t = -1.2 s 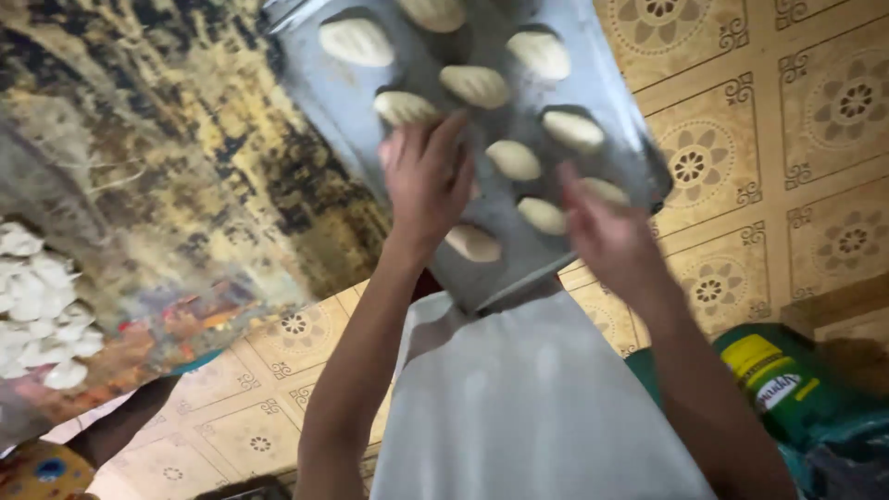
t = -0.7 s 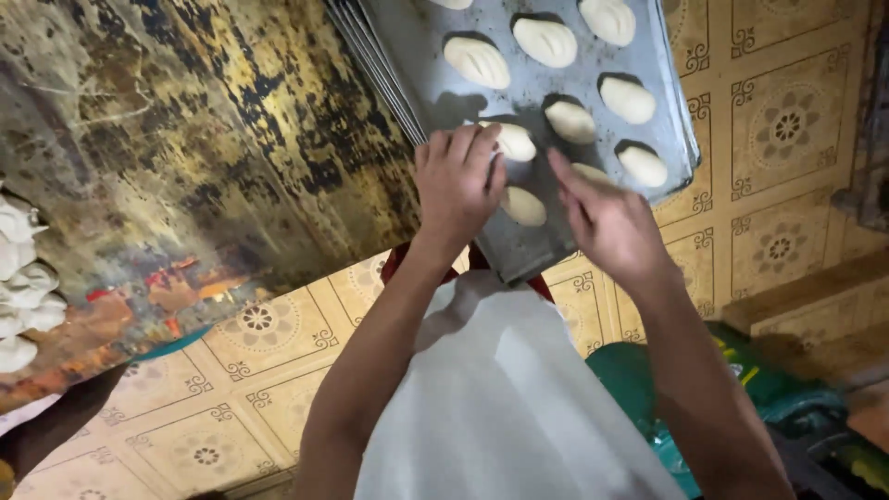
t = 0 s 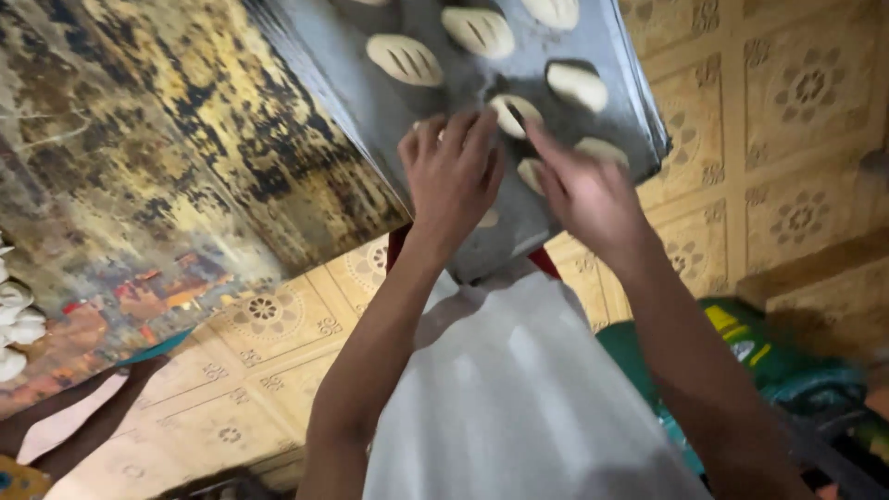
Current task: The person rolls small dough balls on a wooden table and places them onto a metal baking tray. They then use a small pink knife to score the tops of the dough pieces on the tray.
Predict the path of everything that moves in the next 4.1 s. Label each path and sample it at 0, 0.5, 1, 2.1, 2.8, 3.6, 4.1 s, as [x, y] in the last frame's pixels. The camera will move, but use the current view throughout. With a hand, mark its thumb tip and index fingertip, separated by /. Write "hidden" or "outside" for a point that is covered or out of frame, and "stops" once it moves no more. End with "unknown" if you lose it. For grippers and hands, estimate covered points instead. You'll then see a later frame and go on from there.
small pink knife: [531, 137] [550, 146] [618, 110] [657, 184] [487, 245] [556, 204] [604, 236]
left hand: [492, 145]/[493, 115] [525, 127]/[520, 109] [571, 113]/[571, 76] [544, 147]/[548, 112] [458, 241]/[454, 216] [537, 205]/[536, 179] [554, 203]/[556, 179]
right hand: [536, 173]/[518, 136] [572, 181]/[555, 138] [624, 139]/[615, 90] [649, 211]/[649, 175] [493, 270]/[476, 235] [573, 233]/[557, 199] [608, 257]/[594, 221]

